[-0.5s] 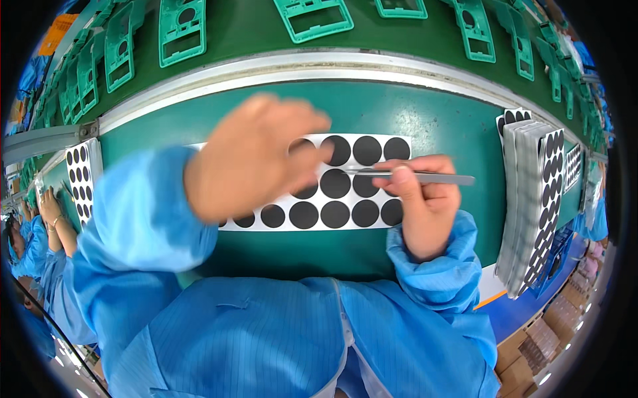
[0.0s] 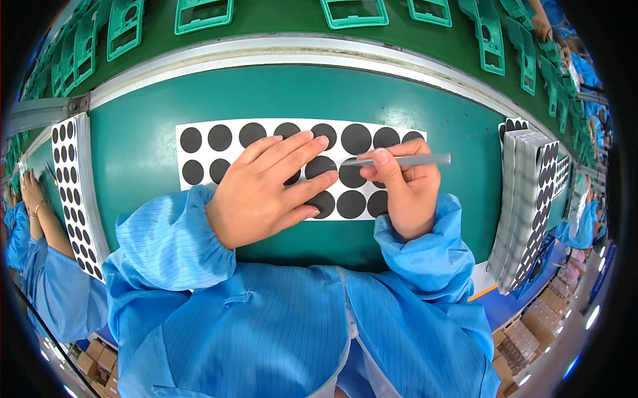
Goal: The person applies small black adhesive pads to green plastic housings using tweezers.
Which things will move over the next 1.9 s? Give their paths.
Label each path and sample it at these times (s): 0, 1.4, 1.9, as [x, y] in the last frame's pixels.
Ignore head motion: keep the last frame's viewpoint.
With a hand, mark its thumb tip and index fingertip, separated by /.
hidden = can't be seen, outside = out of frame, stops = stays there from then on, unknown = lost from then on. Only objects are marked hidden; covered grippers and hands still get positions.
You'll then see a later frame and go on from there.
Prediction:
metal tweezers: [399, 161] [489, 182] [428, 202]
green plastic housing: [204, 8] outside [333, 140]
black ring-shaped adhesive pad: hidden [423, 147] [351, 158]
left hand: [307, 213]/[333, 178] outside [302, 177]/[312, 125]
right hand: [379, 155]/[385, 153] [500, 180]/[497, 176] [423, 196]/[440, 191]

